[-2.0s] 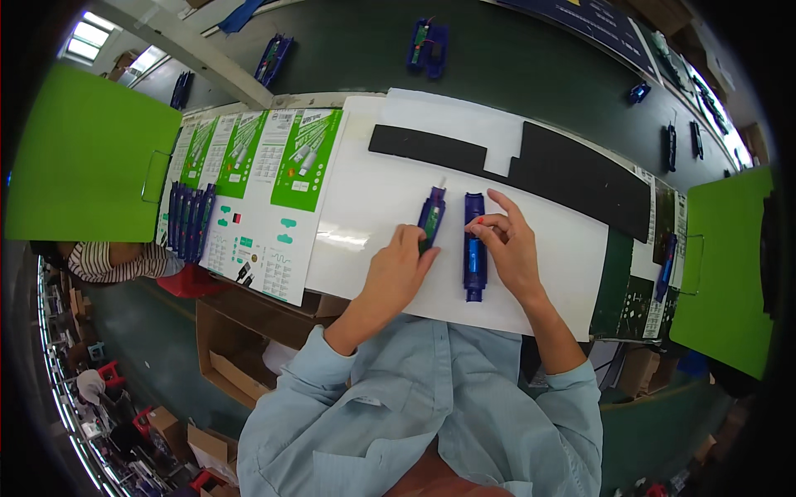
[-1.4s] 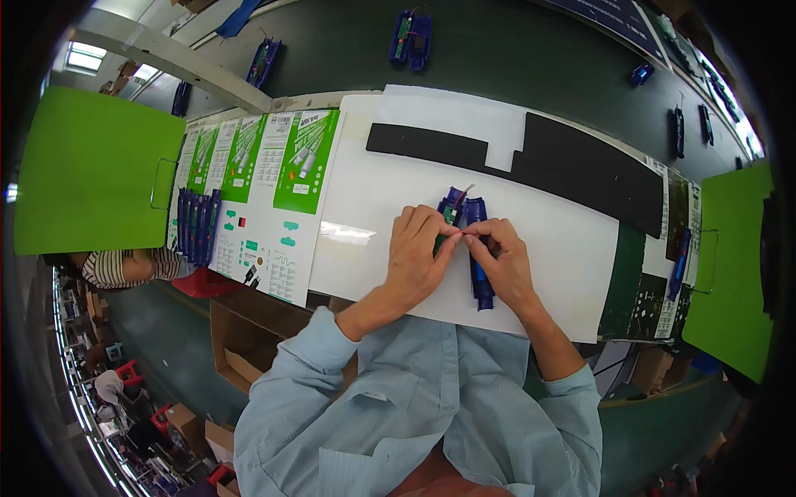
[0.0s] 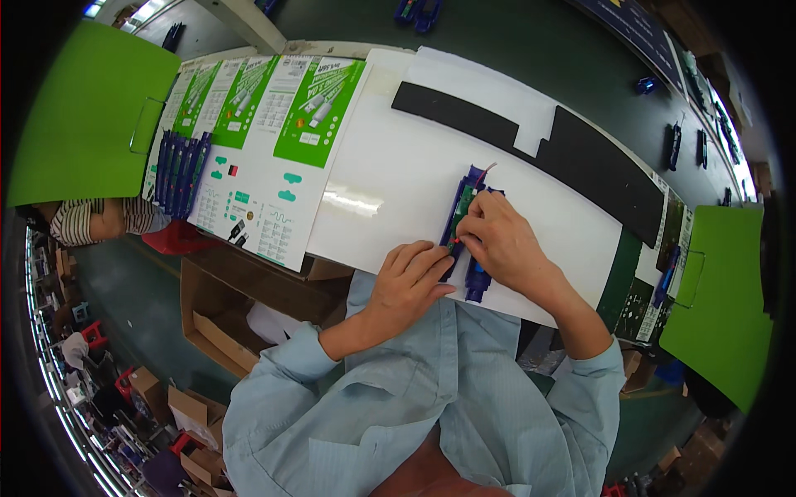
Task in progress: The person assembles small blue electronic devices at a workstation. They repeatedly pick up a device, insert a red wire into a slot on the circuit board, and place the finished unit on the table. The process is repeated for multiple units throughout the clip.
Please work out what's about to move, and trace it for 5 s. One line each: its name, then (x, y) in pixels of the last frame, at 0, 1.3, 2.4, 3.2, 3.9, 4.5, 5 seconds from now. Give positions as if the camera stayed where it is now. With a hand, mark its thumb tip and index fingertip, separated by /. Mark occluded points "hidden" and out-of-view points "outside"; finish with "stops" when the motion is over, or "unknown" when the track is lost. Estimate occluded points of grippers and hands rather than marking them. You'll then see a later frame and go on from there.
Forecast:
blue shell with battery: (481, 255) (477, 257) (481, 243) (481, 243) (483, 238) (500, 124) (490, 14)
blue shell with circuit board: (463, 211) (459, 211) (464, 209) (469, 205) (460, 216) (473, 104) outside
black foam sheet on white backing: (541, 149) (541, 149) (541, 149) (541, 149) (541, 149) (544, 154) (564, 153)
small black foam pad: hidden hidden hidden (493, 225) (478, 254) (486, 139) hidden
left hand: (446, 283)/(450, 256) (451, 289)/(455, 263) (441, 280)/(451, 261) (470, 262)/(480, 236) (457, 305)/(475, 287) (457, 206)/(480, 179) (474, 53)/(480, 35)
right hand: (467, 238)/(468, 236) (470, 242)/(470, 236) (520, 134)/(525, 117) (502, 218)/(507, 208) (481, 252)/(487, 239) (570, 224)/(570, 192) (604, 209)/(597, 183)

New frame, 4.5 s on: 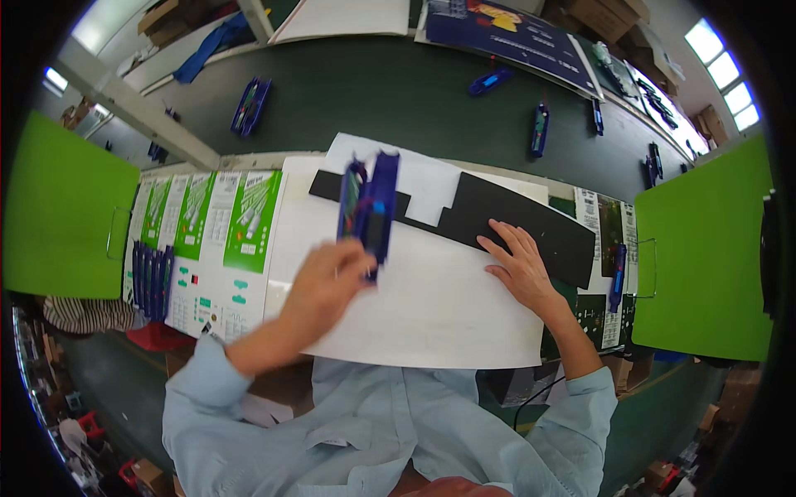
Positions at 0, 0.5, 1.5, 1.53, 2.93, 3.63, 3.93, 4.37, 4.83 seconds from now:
blue shell with battery: (378, 214) (378, 94) (292, 123) stops
blue shell with circuit board: (351, 205) (359, 82) (275, 121) stops
blue shell with battery: (489, 82) (489, 82) (445, 71) (446, 71) (424, 289) (441, 281) (441, 281) (430, 281) (432, 280)
blue shell with circuit board: (539, 129) (539, 129) (497, 125) (496, 128) (396, 277) (412, 278) (412, 278) (401, 283) (402, 280)
black foam sheet on white backing: (445, 216) (466, 207) (459, 206) stops
small black foam pad: hidden hidden hidden hidden hidden hidden hidden (450, 309) (429, 304)
left hand: (364, 290)/(372, 265) (371, 137)/(372, 119) (444, 102)/(446, 87) (445, 102)/(447, 86) (406, 336)/(412, 302) (441, 195)/(433, 180) (418, 205)/(413, 202) (426, 358)/(434, 342) (420, 353)/(432, 338)
right hand: (492, 269)/(481, 241) (522, 243)/(508, 222) (485, 145)/(486, 136) (481, 149)/(481, 140) (445, 285)/(441, 268) (447, 179)/(451, 176) (439, 181)/(448, 182) (453, 302)/(454, 297) (431, 297)/(433, 292)

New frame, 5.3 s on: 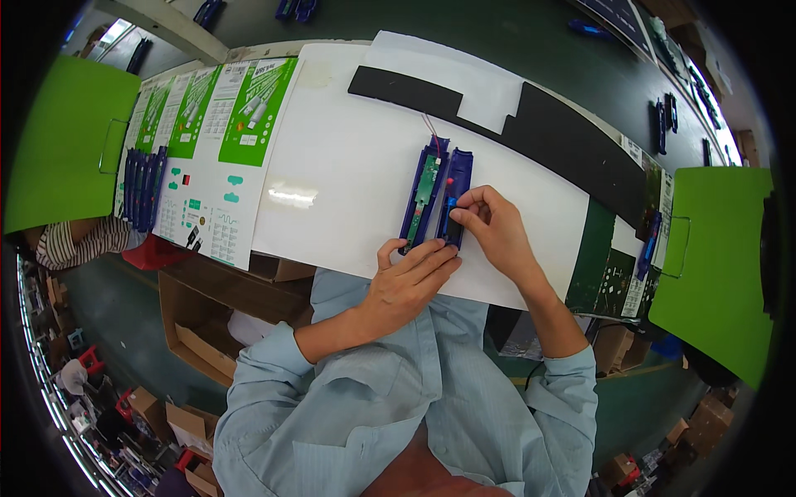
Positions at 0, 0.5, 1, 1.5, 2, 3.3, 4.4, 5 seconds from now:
blue shell with battery: (455, 199) (445, 224) (441, 224) (439, 225) (429, 216) (451, 215) (465, 219) (492, 142)
blue shell with circuit board: (424, 193) (422, 195) (420, 193) (407, 191) (410, 193) (428, 188) (432, 191) (446, 99)
small black foam pad: (453, 220) hidden hidden hidden hidden hidden hidden (517, 126)
left hand: (437, 276)/(452, 262) (414, 214)/(427, 193) (418, 208)/(416, 202) (387, 212)/(393, 201) (389, 213)/(395, 203) (414, 267)/(425, 243) (416, 267)/(423, 244) (402, 199)/(416, 176)
right hand: (455, 212)/(460, 199) (438, 202)/(435, 194) (428, 212)/(430, 201) (407, 205)/(412, 198) (396, 200)/(401, 190) (434, 210)/(435, 210) (444, 210)/(443, 198) (454, 190)/(453, 137)

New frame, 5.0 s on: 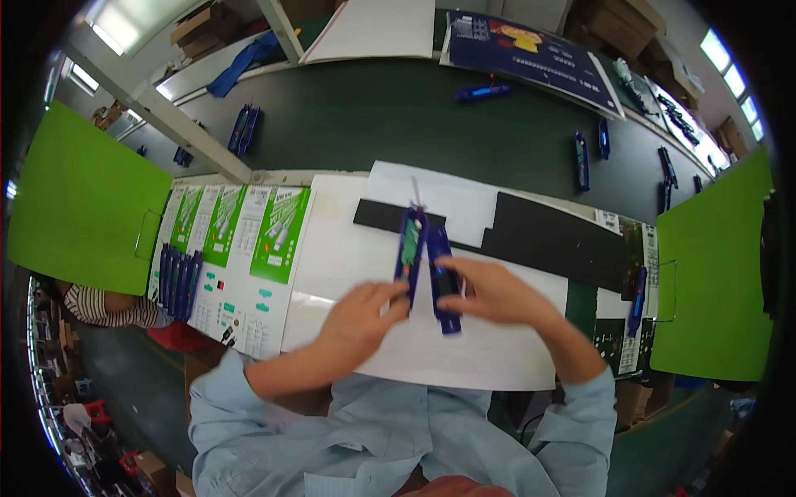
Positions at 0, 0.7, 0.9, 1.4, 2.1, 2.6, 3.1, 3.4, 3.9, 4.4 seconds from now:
blue shell with battery: (444, 280) (372, 134) stops
blue shell with circuit board: (409, 255) (355, 133) stops
blue shell with battery: (483, 91) (479, 86) (441, 128) (403, 315) (403, 318) (403, 318) (406, 314) (404, 313) (393, 325) (394, 325)
blue shell with circuit board: (193, 285) (193, 285) (193, 285) (259, 270) (381, 321) (387, 295) (385, 314) (388, 313) (379, 303) (381, 309)
small black foam pad: (444, 281) (399, 196) (389, 177) (369, 141) (369, 141) (369, 141) hidden hidden hidden hidden
small black foam pad: hidden hidden hidden hidden (440, 226) (440, 297) (412, 334) (411, 333) (402, 338) (403, 340)
left hand: (398, 314)/(407, 296) (405, 292)/(409, 279) (249, 271)/(245, 266) (270, 297)/(262, 284) (425, 246)/(424, 214) (398, 325)/(403, 308) (393, 372)/(408, 357) (395, 373)/(409, 357) (385, 315)/(394, 304) (385, 315)/(382, 308)
right hand: (439, 303)/(436, 258) (465, 107)/(466, 97) (462, 151)/(456, 141) (426, 346)/(416, 328) (441, 227)/(447, 220) (444, 289)/(446, 283) (414, 327)/(420, 321) (417, 324)/(420, 308) (401, 313)/(399, 307) (398, 315)/(397, 309)

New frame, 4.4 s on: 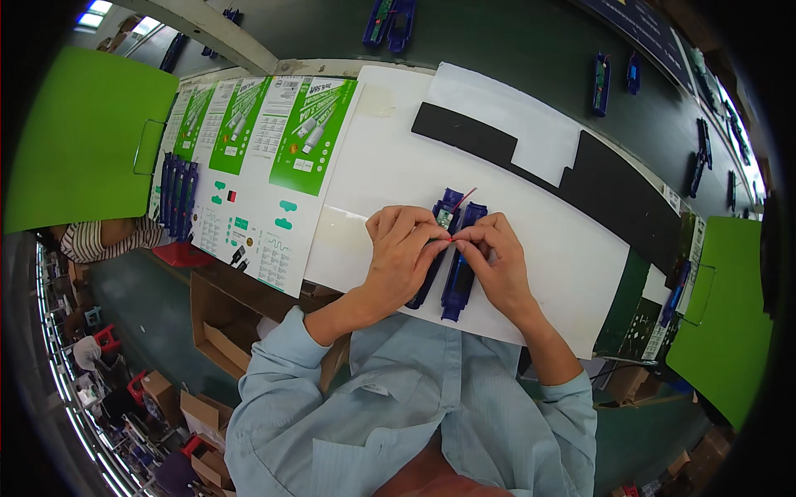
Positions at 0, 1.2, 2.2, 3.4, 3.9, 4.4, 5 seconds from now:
blue shell with battery: (463, 263) (438, 277) (434, 267) (489, 6) stops
blue shell with circuit board: (439, 236) (434, 239) (424, 233) outside stops
blue shell with battery: (633, 73) (633, 73) (633, 73) (587, 41) (526, 219) (487, 257) (487, 257)
blue shell with circuit board: (601, 83) (601, 83) (601, 83) (543, 40) (492, 193) (460, 261) (460, 261)
small black foam pad: hidden hidden hidden hidden hidden (510, 144) (528, 177)
left hand: (444, 245)/(443, 237) (425, 283)/(433, 264) (437, 319)/(433, 289) (536, 85)/(540, 69) (472, 275)/(469, 262) (500, 171)/(507, 139) (489, 199)/(497, 171)
right hand: (459, 246)/(459, 239) (447, 260)/(446, 255) (443, 269)/(439, 264) (570, 61)/(583, 46) (506, 281)/(512, 260) (515, 149)/(520, 132) (530, 177)/(532, 172)

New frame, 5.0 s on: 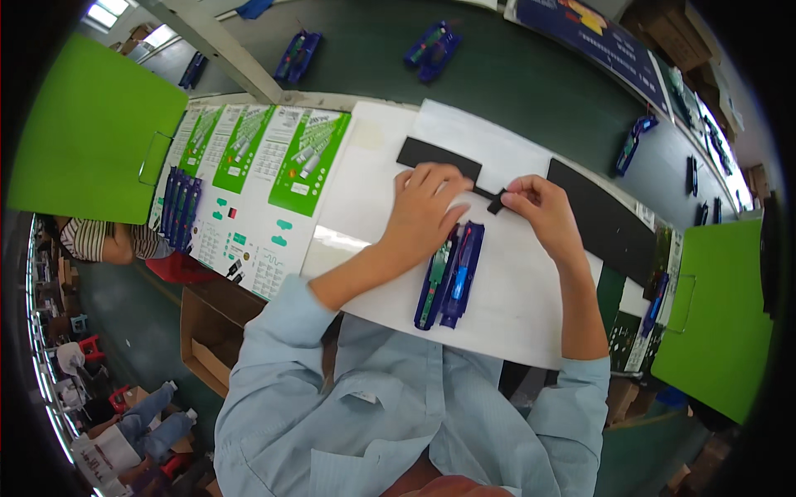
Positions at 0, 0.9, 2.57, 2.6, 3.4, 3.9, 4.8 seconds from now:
blue shell with battery: (461, 275) (465, 269) (462, 287) stops
small black foam pad: (498, 201) (461, 290) (461, 301) (461, 301) hidden hidden hidden
left hand: (462, 222)/(468, 196) (437, 335)/(461, 319) (443, 265)/(449, 257) (443, 266)/(449, 257) (420, 303)/(426, 288) (425, 302)/(432, 291) (425, 336)/(431, 314)
right hand: (499, 201)/(502, 197) (465, 281)/(471, 276) (454, 269)/(456, 265) (454, 269)/(456, 265) (445, 285)/(448, 280) (445, 291)/(440, 279) (441, 290)/(442, 285)

